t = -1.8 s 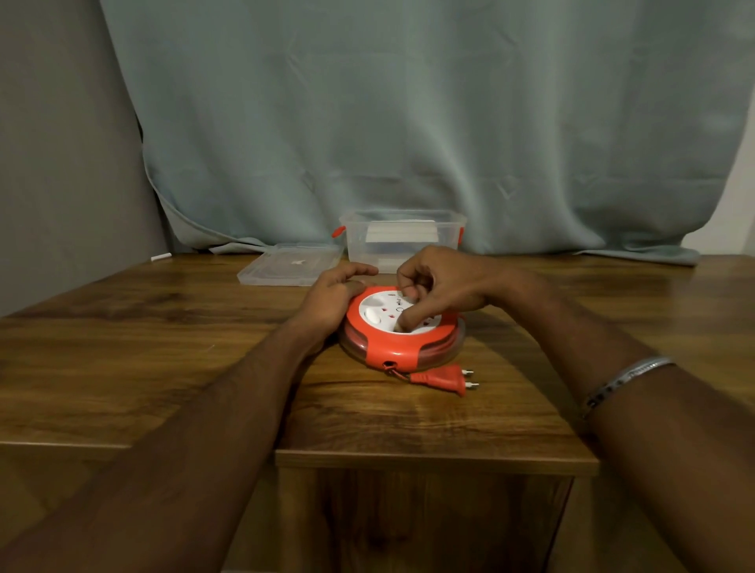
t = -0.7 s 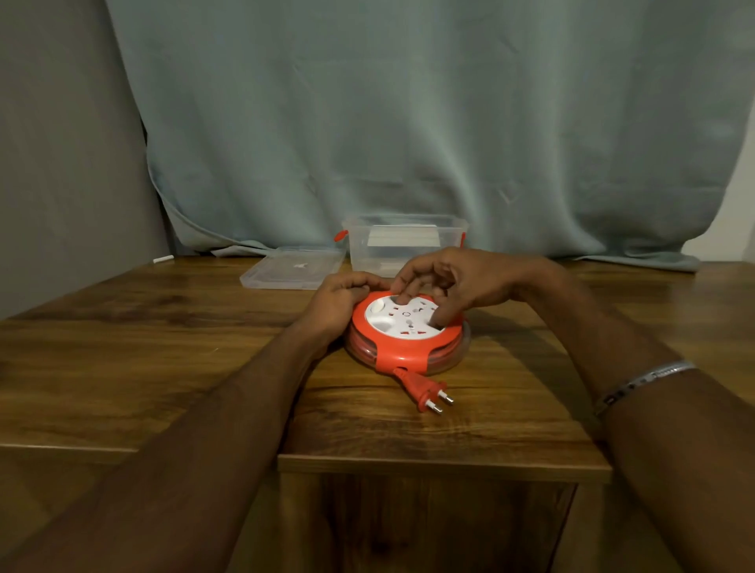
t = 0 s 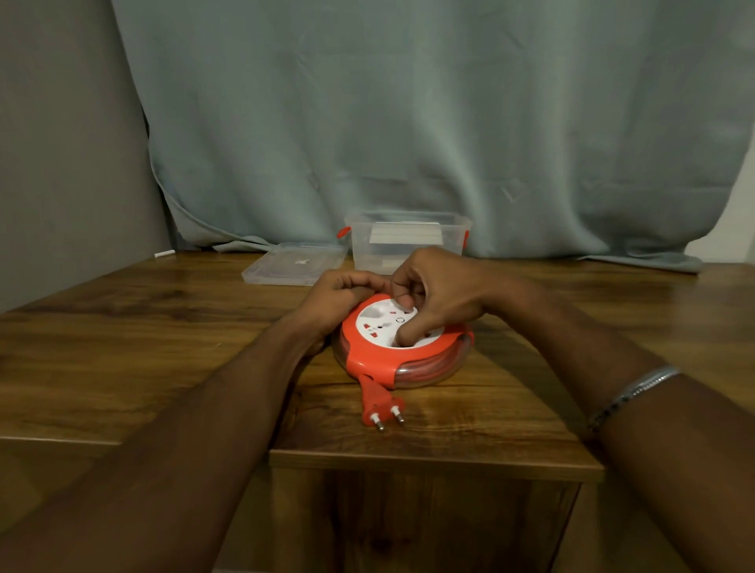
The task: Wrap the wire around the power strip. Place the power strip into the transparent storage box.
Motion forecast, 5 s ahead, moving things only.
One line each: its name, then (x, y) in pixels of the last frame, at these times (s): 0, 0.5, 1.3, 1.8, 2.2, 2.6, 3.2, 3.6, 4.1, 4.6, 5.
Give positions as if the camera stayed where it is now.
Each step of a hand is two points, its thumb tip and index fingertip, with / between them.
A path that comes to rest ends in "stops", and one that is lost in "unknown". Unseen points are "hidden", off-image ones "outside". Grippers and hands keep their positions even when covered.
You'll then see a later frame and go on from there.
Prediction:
red and white power strip reel: (403, 336) (409, 343) (420, 358) (420, 358) (420, 358) (420, 358) (420, 345) (449, 136) (415, 265) (416, 281) (403, 264)
transparent storage box: (407, 242) (407, 242) (405, 240) (421, 227) (428, 267) (432, 268) (423, 259) stops
left hand: (369, 294)/(390, 292) (383, 292)/(392, 274) (347, 207)/(341, 212) (359, 212)/(354, 213) (355, 258)/(356, 246) (353, 286)/(338, 253) (347, 292)/(332, 241) (351, 284)/(343, 240) (355, 273)/(346, 242) (344, 274)/(340, 243) (343, 274)/(335, 244)
right hand: (398, 338)/(415, 315) (386, 292)/(424, 308) (455, 209)/(485, 212) (492, 208)/(481, 226) (512, 252)/(502, 265) (448, 308)/(499, 291) (442, 327)/(456, 313) (440, 120)/(422, 62) (412, 240)/(394, 213) (421, 238)/(410, 221) (507, 247)/(535, 231)

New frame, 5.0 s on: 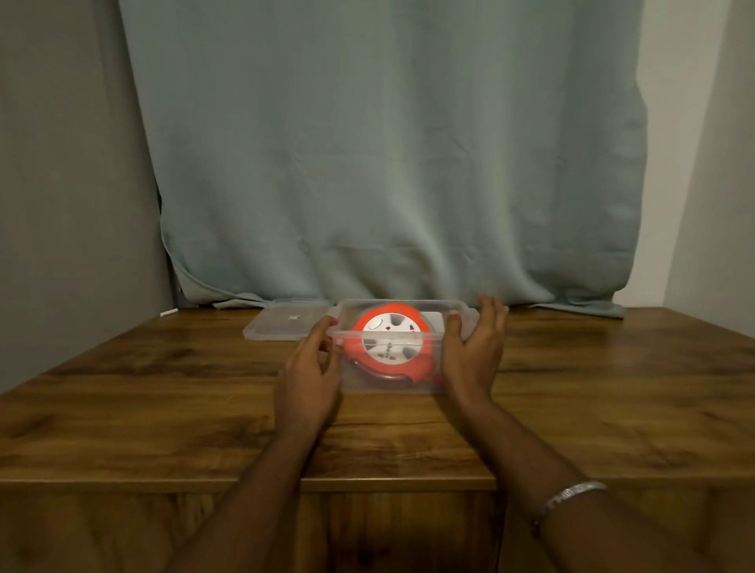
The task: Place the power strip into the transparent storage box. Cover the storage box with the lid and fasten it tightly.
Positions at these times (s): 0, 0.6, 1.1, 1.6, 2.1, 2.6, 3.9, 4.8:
transparent box lid: (289, 320) (289, 317) (310, 267) (387, 283) (385, 310) stops
left hand: (334, 339)/(327, 314) (290, 341)/(292, 319) (291, 239)/(293, 245) (320, 281)/(325, 281) (320, 297)/(324, 307) (314, 306)/(316, 317) (381, 305)/(369, 318) (381, 303)/(372, 313)
right hand: (457, 314)/(479, 300) (441, 317)/(461, 300) (441, 316)/(453, 300) (453, 307)/(474, 283) (444, 309)/(449, 306) (441, 310)/(441, 311) (445, 312)/(467, 320) (436, 318)/(452, 306)

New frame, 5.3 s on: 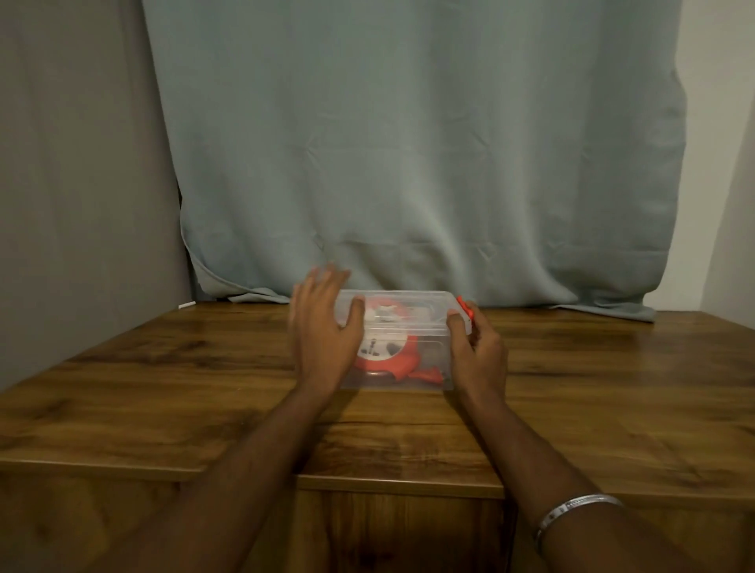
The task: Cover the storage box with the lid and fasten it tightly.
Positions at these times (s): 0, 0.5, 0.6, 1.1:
left hand: (357, 299)/(345, 274) (341, 316)/(335, 322) (337, 316)/(310, 312) (317, 313)/(323, 304)

